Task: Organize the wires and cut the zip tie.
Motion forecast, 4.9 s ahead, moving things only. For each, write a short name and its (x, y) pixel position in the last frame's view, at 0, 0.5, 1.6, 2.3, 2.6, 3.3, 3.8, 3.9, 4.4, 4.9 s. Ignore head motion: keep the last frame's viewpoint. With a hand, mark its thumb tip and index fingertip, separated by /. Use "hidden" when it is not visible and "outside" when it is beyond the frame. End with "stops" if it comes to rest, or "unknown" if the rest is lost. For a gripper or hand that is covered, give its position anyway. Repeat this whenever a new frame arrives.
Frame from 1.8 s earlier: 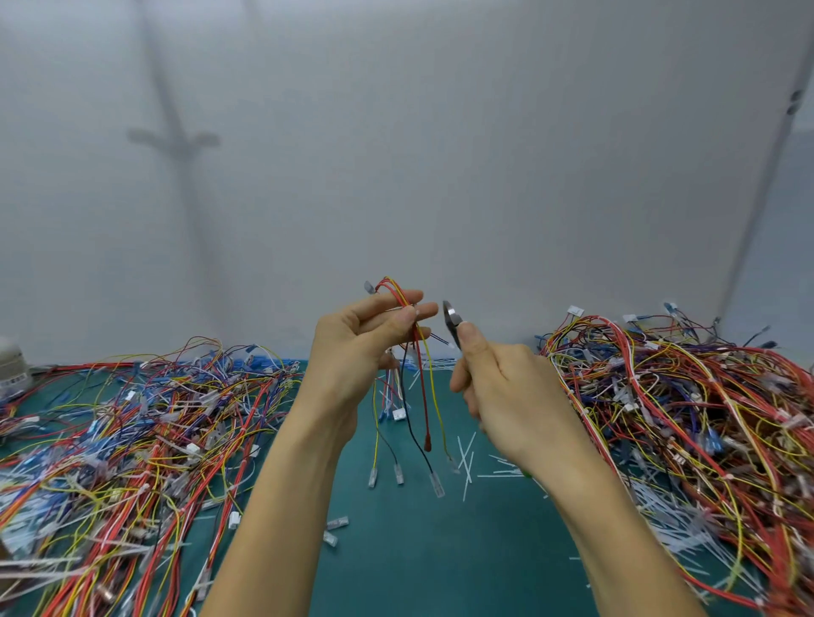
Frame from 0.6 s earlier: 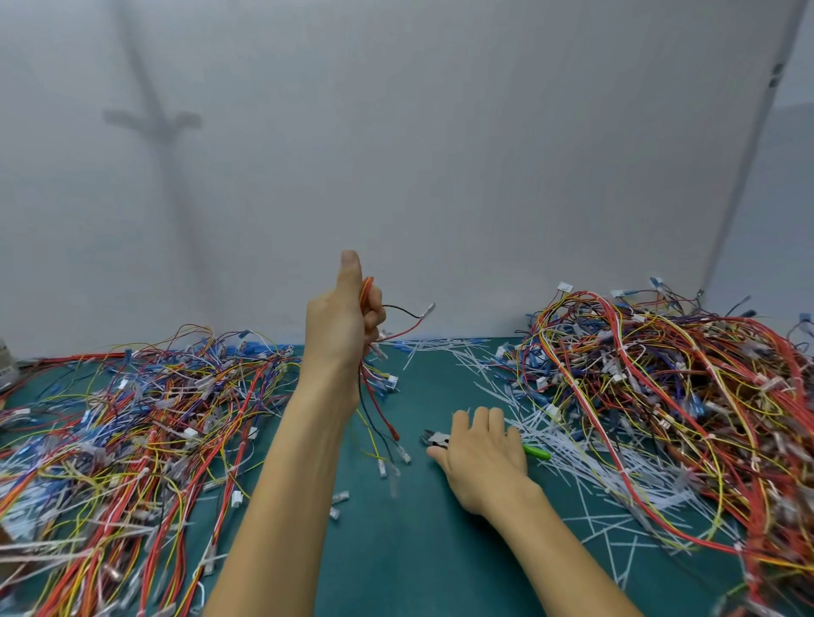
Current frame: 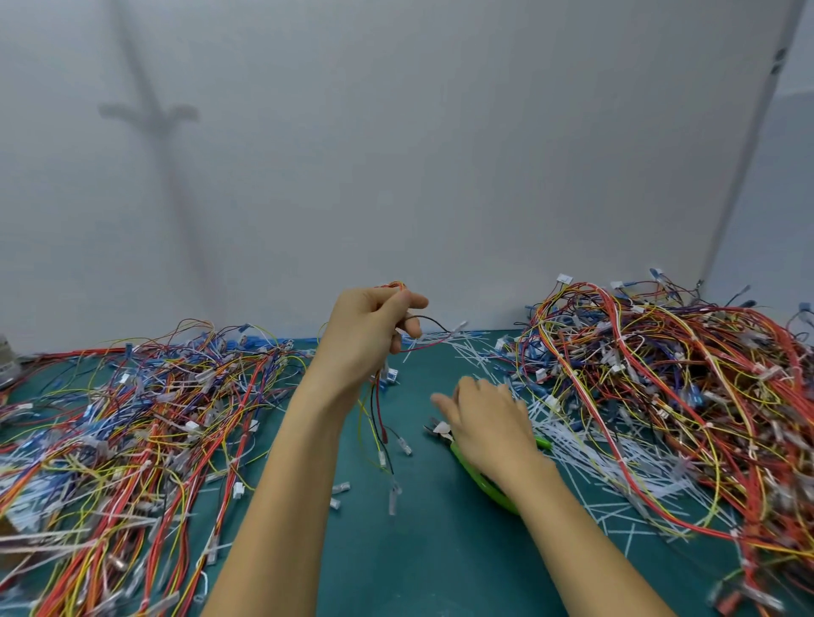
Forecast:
multicolored wire bundle: (385, 337) (467, 374) (425, 349) (500, 340) (483, 345) (466, 343) (487, 331) (495, 327) (484, 317) (481, 315)
left hand: (405, 291)/(428, 304) (451, 390)/(471, 397) (425, 320)/(421, 292) (386, 300)/(400, 335) (430, 262)/(442, 267) (429, 262)/(413, 262) (363, 240)/(388, 291) (379, 246)/(401, 323) (478, 358)/(470, 341) (464, 331)/(457, 325)
right hand: (434, 388)/(457, 393) (490, 313)/(448, 329) (470, 355)/(447, 335) (503, 278)/(482, 275) (471, 294)/(451, 298) (446, 295)/(434, 305) (486, 284)/(484, 271) (500, 278)/(498, 263) (515, 259)/(517, 248) (519, 251)/(524, 244)

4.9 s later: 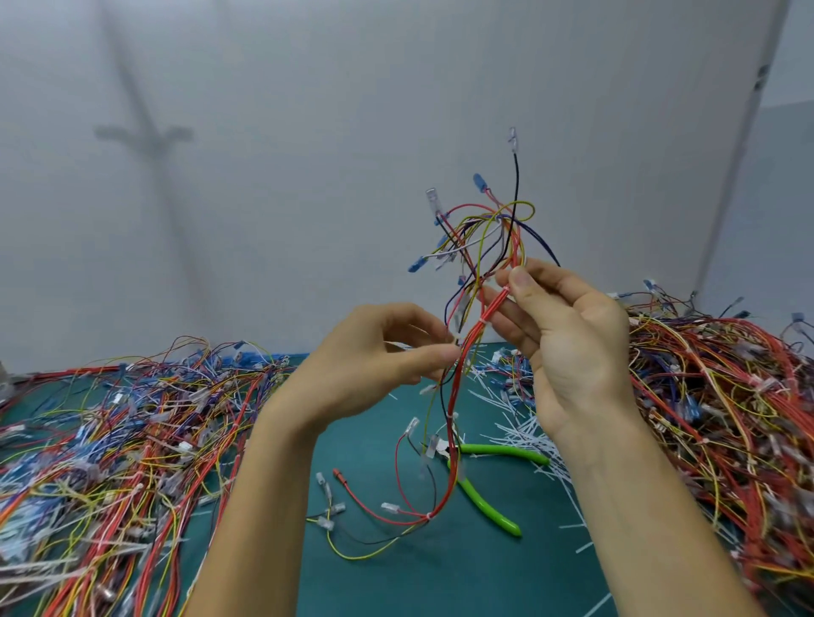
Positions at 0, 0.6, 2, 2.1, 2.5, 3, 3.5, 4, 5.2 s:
multicolored wire bundle: (473, 333) (451, 310) (413, 283) (408, 282) (358, 269) (359, 260) (369, 275) (415, 333) (454, 356)
left hand: (456, 350)/(450, 343) (453, 363)/(453, 365) (418, 283)/(409, 264) (414, 281)/(400, 262) (360, 267)/(350, 265) (313, 266)/(328, 267) (319, 293)/(330, 276) (423, 323)/(446, 340) (433, 322)/(448, 304)
right hand: (510, 270)/(514, 263) (510, 254)/(519, 255) (430, 316)/(420, 329) (434, 312)/(417, 328) (419, 378)/(417, 363) (457, 296)/(438, 302) (458, 321)/(441, 322) (466, 290)/(424, 318) (467, 264)/(469, 286)

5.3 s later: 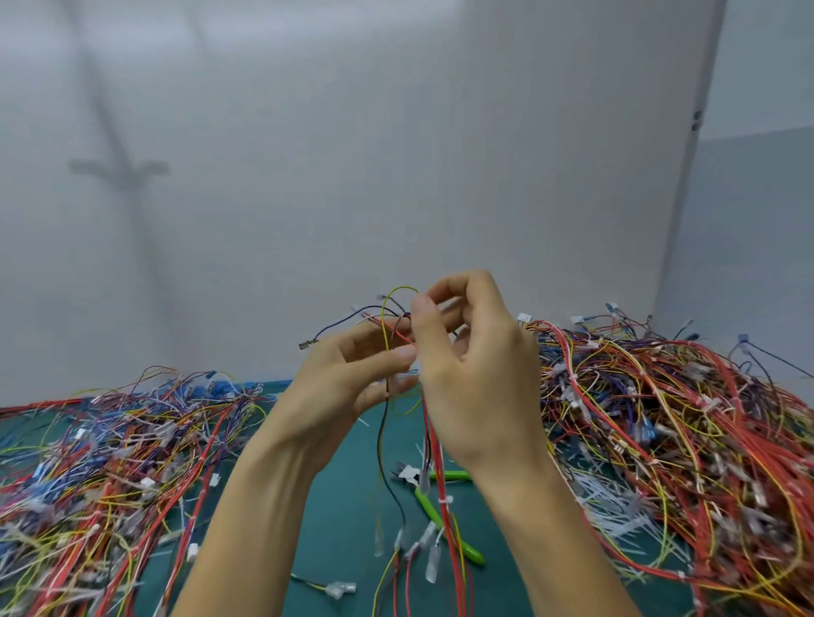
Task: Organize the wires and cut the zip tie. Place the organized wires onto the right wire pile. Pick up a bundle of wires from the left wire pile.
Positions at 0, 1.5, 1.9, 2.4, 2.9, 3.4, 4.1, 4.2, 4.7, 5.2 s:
multicolored wire bundle: hidden hidden hidden (229, 454) (275, 438) (358, 413) (379, 434) (381, 427) (383, 419) (414, 368)
left hand: (415, 362)/(427, 335) (377, 338)/(393, 335) (271, 421)/(248, 417) (273, 407)/(229, 427) (283, 361)/(273, 347) (392, 384)/(381, 363) (344, 362)/(365, 353) (335, 345)/(357, 337) (363, 304)/(358, 290) (406, 478)/(388, 475)
right hand: (416, 291)/(422, 300) (434, 306)/(433, 299) (412, 332)/(407, 330) (386, 354)/(384, 362) (382, 381)/(380, 391) (393, 338)/(368, 373) (389, 377)/(355, 379) (386, 386)/(363, 391) (363, 369)/(374, 377) (429, 300)/(410, 311)

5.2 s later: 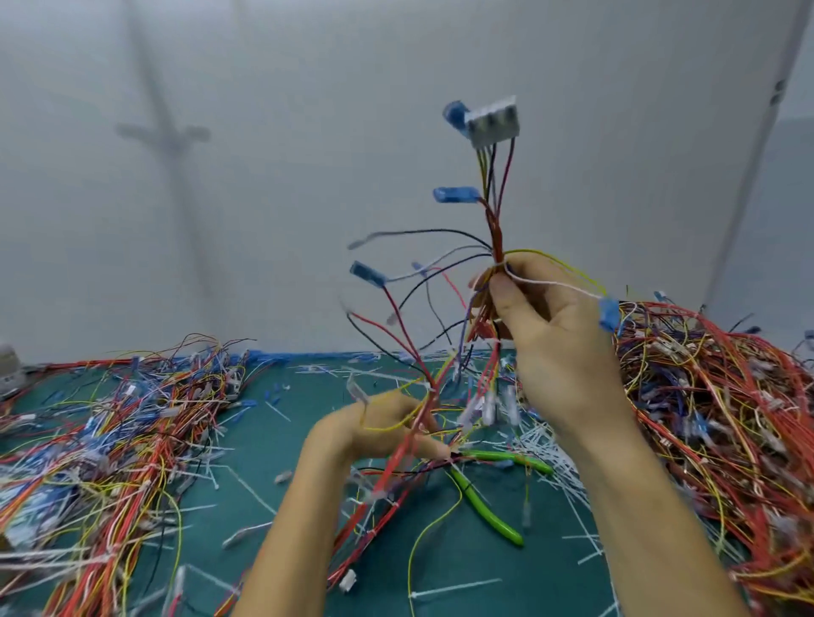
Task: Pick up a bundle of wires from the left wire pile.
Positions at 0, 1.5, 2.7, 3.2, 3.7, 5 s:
multicolored wire bundle: (464, 343) (492, 341) (472, 310) (433, 368) (434, 364) (445, 365)
left hand: (446, 454)/(427, 450) (441, 394)/(431, 415) (284, 409)/(286, 418) (291, 369)/(283, 380) (448, 324)/(447, 303) unknown
right hand: (492, 271)/(473, 281) (580, 247)/(556, 257) (497, 309)/(505, 294) (469, 322)/(458, 326) (481, 283)/(460, 304) (479, 288)/(481, 293)

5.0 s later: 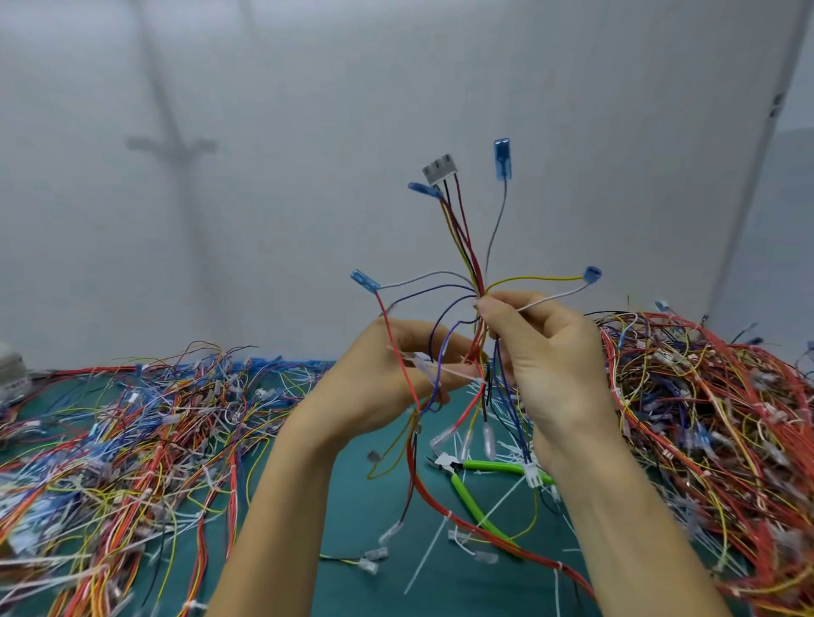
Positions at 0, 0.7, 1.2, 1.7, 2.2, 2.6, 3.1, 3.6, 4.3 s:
multicolored wire bundle: (445, 375) (457, 380) (411, 350) (396, 357) (422, 347) (404, 355) (438, 353) (425, 349) (403, 322)
right hand: (479, 299)/(480, 305) (480, 295)/(487, 319) (476, 318)/(477, 300) (395, 385)/(398, 384) (426, 341)/(413, 350) (419, 370)/(399, 365) (436, 342)/(420, 316) (424, 343)/(430, 325) (423, 401)/(414, 386)

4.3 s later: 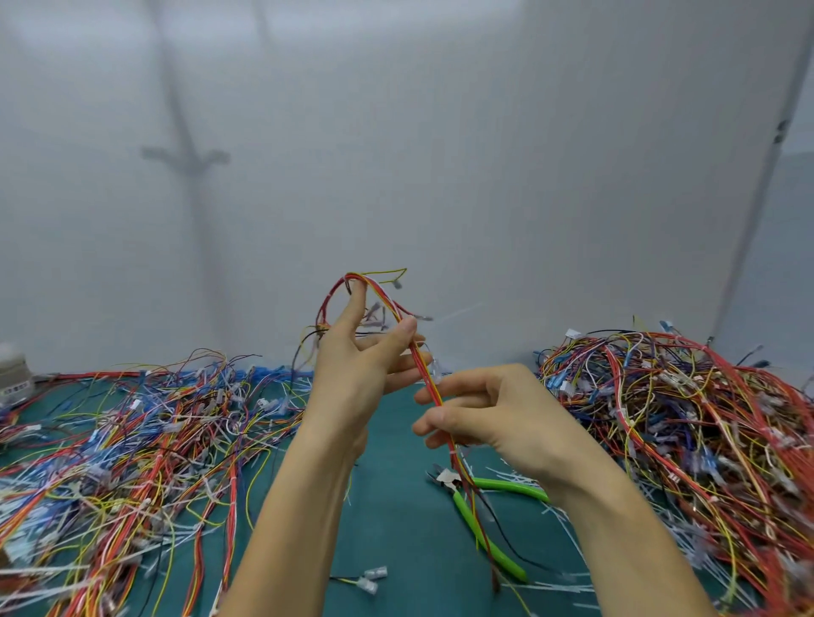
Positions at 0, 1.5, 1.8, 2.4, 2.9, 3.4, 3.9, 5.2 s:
multicolored wire bundle: (410, 337) (466, 351) (495, 370) (543, 353) (550, 349) (423, 355) (415, 349) (419, 395)
left hand: (412, 317)/(362, 273) (437, 382)/(488, 380) (470, 393)/(493, 384) (392, 400)/(407, 406) (344, 359)/(353, 379) (434, 310)/(434, 324) (425, 330)/(423, 312) (432, 356)/(427, 365)
right hand: (428, 418)/(419, 402) (462, 329)/(461, 323) (472, 341)/(482, 342) (543, 298)/(558, 302) (553, 296)/(578, 301) (411, 373)/(421, 374) (512, 312)/(512, 321) (447, 350)/(467, 340)

